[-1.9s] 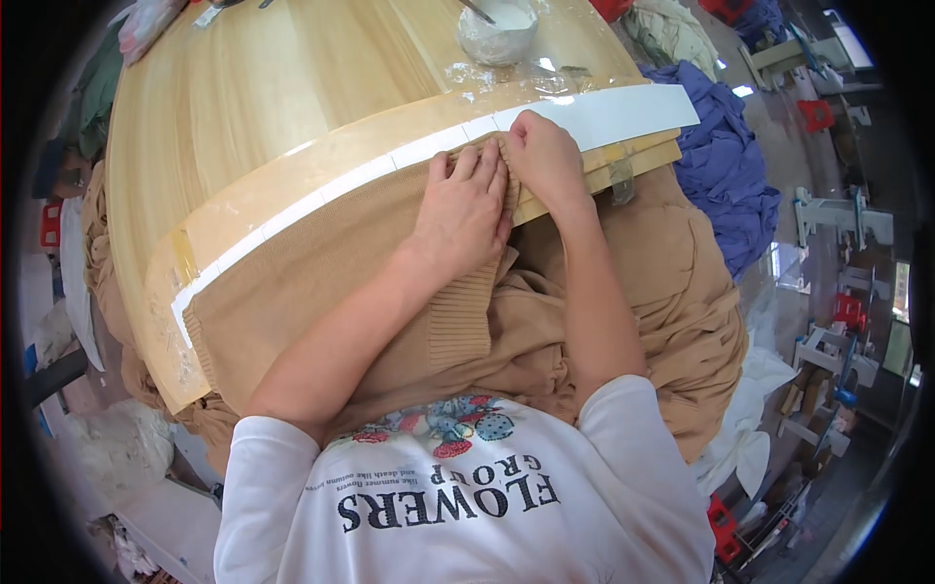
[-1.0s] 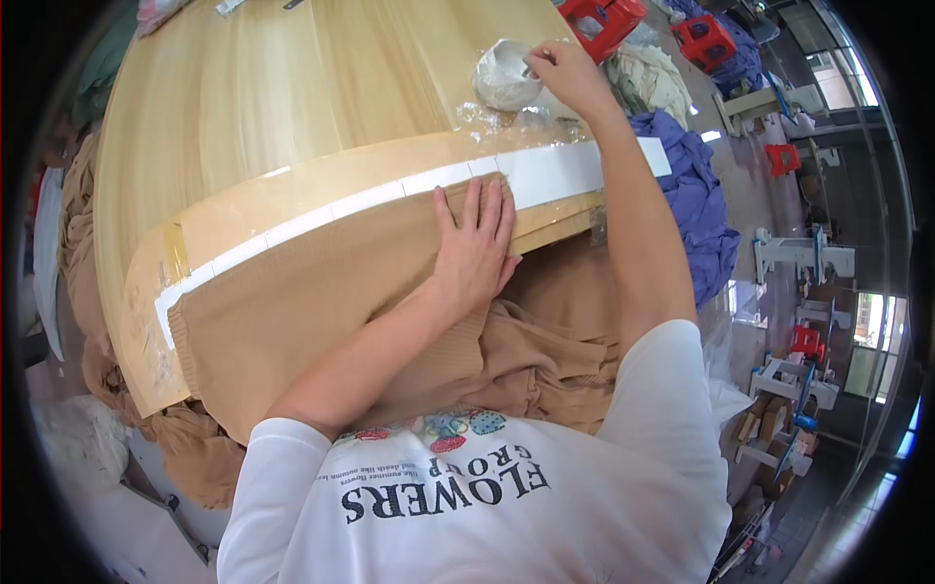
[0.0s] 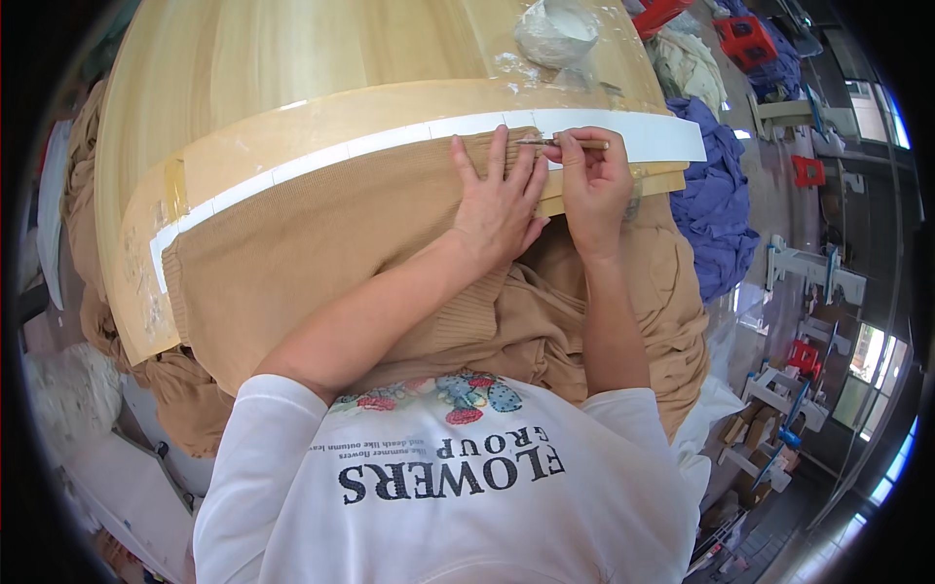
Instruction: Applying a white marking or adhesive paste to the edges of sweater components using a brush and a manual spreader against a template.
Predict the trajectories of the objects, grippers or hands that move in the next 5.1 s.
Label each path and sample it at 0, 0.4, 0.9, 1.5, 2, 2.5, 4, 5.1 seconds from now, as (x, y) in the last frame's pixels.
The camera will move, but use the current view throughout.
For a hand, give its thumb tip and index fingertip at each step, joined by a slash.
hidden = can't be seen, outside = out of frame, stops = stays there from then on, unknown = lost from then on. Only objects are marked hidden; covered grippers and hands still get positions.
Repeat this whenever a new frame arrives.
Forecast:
thin marking brush: (562, 142) (514, 139) (393, 153) (290, 162) (240, 193) (190, 167) hidden hidden
tan knit sweater: (343, 248) (341, 252) (334, 254) (343, 257) (344, 256) (313, 262) (190, 221) hidden
left hand: (543, 218)/(543, 160) (537, 214)/(537, 164) (549, 214)/(545, 157) (563, 205)/(559, 150) (569, 201)/(564, 145) (498, 160)/(510, 109) (155, 238)/(172, 213) unknown
right hand: (567, 140)/(573, 136) (513, 139)/(524, 133) (385, 157)/(393, 143) (273, 173)/(285, 157) (232, 206)/(224, 193) (176, 175)/(176, 164) unknown

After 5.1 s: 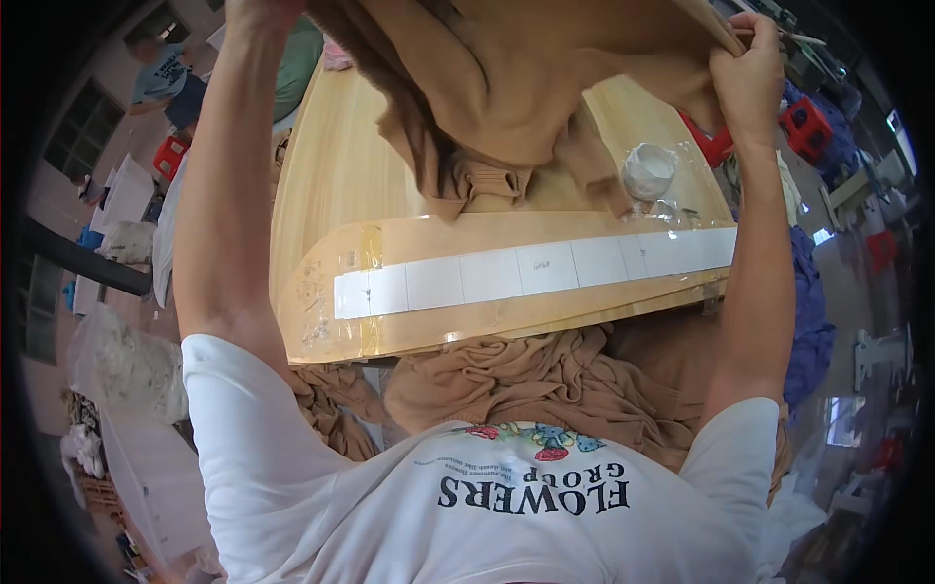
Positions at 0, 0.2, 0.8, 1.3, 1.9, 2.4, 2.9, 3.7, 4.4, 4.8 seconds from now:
thin marking brush: (782, 34) (712, 88) (656, 234) (659, 238) (659, 239) (664, 221) (675, 238) (668, 220) (683, 155) (682, 183)
tan knit sweater: (504, 73) (472, 104) (455, 215) (457, 209) (467, 218) (487, 210) (516, 216) (513, 223) (506, 218) (503, 226)
left hand: outside (284, 88)/(304, 83) (360, 277)/(362, 280) (360, 279)/(361, 276) (373, 289)/(369, 285) (595, 283)/(604, 273) (618, 275)/(631, 266) (626, 278)/(637, 268) (636, 323)/(651, 281) (636, 313)/(650, 273)
right hand: (719, 49)/(727, 26) (669, 130)/(672, 104) (646, 262)/(629, 239) (645, 265)/(629, 240) (644, 267)/(627, 240) (656, 254)/(644, 236) (657, 250)/(656, 239) (641, 249)/(646, 226) (693, 146)/(682, 147) (672, 143)/(674, 147)

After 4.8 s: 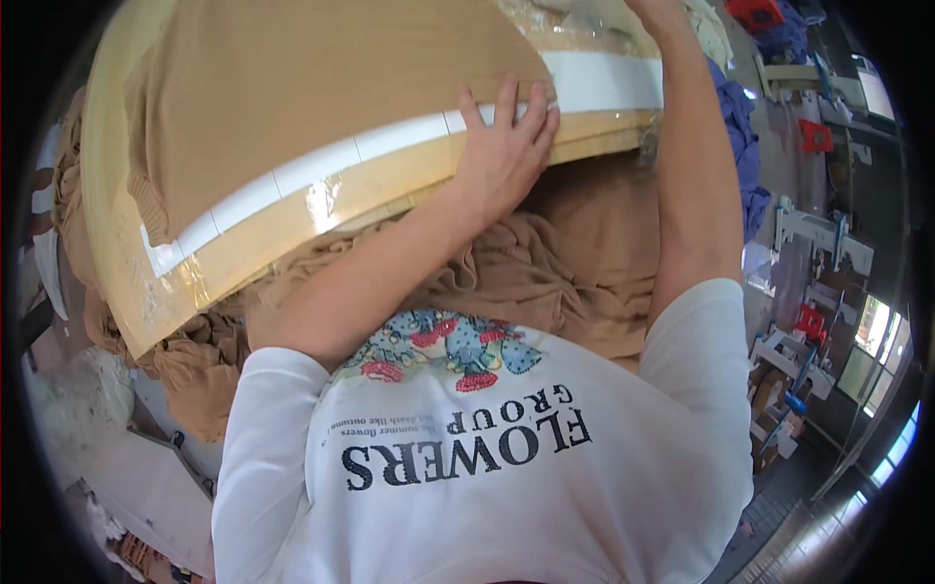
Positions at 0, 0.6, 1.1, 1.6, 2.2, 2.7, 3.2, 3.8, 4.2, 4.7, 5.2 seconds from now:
thin marking brush: outside (600, 71) (548, 82) (386, 95) (265, 133) (203, 183) outside hidden hidden hidden hidden
tan knit sweater: (321, 73) (325, 77) (313, 81) (312, 82) (315, 65) (324, 53) (263, 54) (103, 260) (184, 410) stops
tan knit sweater: (504, 277) (504, 277) (504, 277) (504, 277) (504, 277) (504, 277) (504, 277) (504, 277) (325, 293) (331, 302) (311, 320)
left hand: (534, 160)/(553, 108) (531, 163)/(549, 113) (536, 153)/(548, 114) (514, 123)/(529, 96) (576, 136)/(571, 107) (586, 136)/(578, 105) (508, 125)/(503, 32) unknown
right hand: outside (607, 61)/(610, 59) (544, 77)/(552, 74) (382, 99)/(396, 88) (260, 138)/(270, 130) (203, 187)/(204, 178) outside (471, 115)/(446, 70) (378, 312)/(358, 306) (376, 266)/(373, 250) (380, 302)/(374, 289)

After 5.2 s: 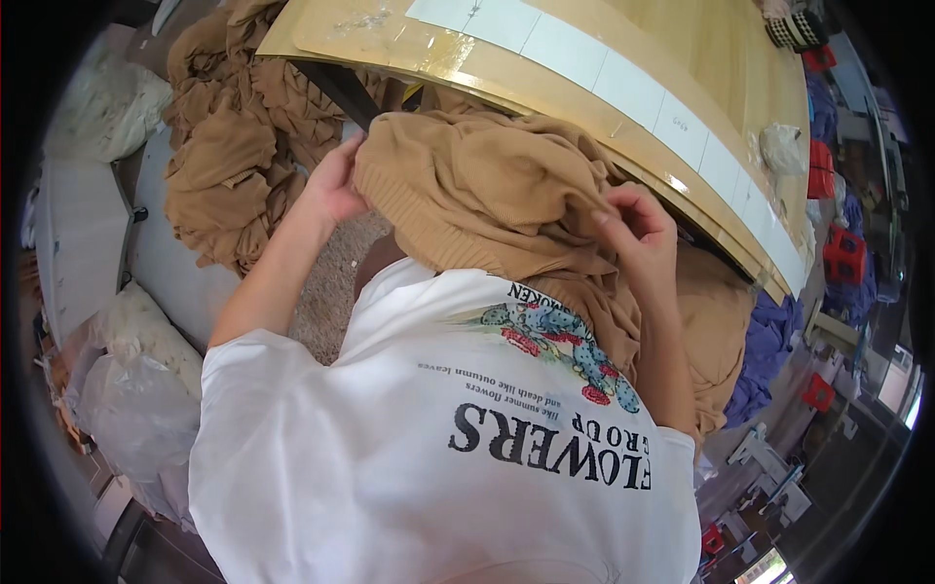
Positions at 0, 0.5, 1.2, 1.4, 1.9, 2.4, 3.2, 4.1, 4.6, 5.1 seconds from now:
tan knit sweater: (482, 190) (482, 211) (634, 256) (586, 223) (581, 175) (550, 185) (552, 131) (614, 151) (618, 148) (602, 145)
left hand: (373, 135)/(400, 138) (329, 144)/(373, 76) (642, 361)/(712, 80) (642, 102)/(631, 87) unknown
right hand: (598, 223)/(601, 210) (601, 191)/(585, 141) (718, 189)/(828, 199) (668, 195)/(686, 148) (652, 171)/(661, 176) (749, 310)/(756, 302) (740, 188)/(735, 190) (728, 196)/(737, 198) (731, 198)/(737, 201) (792, 142)/(797, 139)

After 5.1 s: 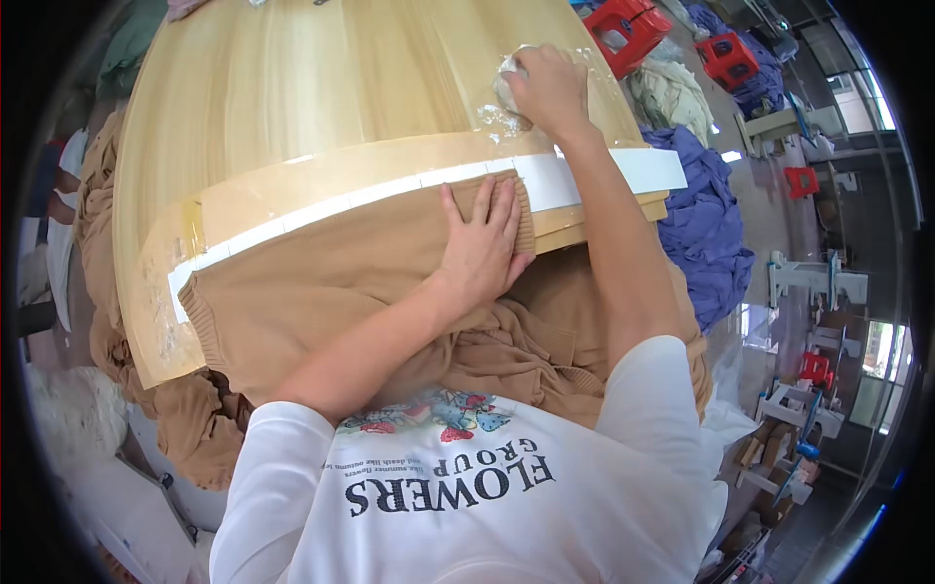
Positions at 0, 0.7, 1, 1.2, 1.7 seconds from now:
thin marking brush: (519, 66) (573, 69) (595, 128) (548, 177) (494, 182)
right hand: (532, 65)/(535, 55) (581, 55)/(571, 60) (622, 117)/(614, 119) (556, 173)/(563, 167) (500, 182)/(506, 173)

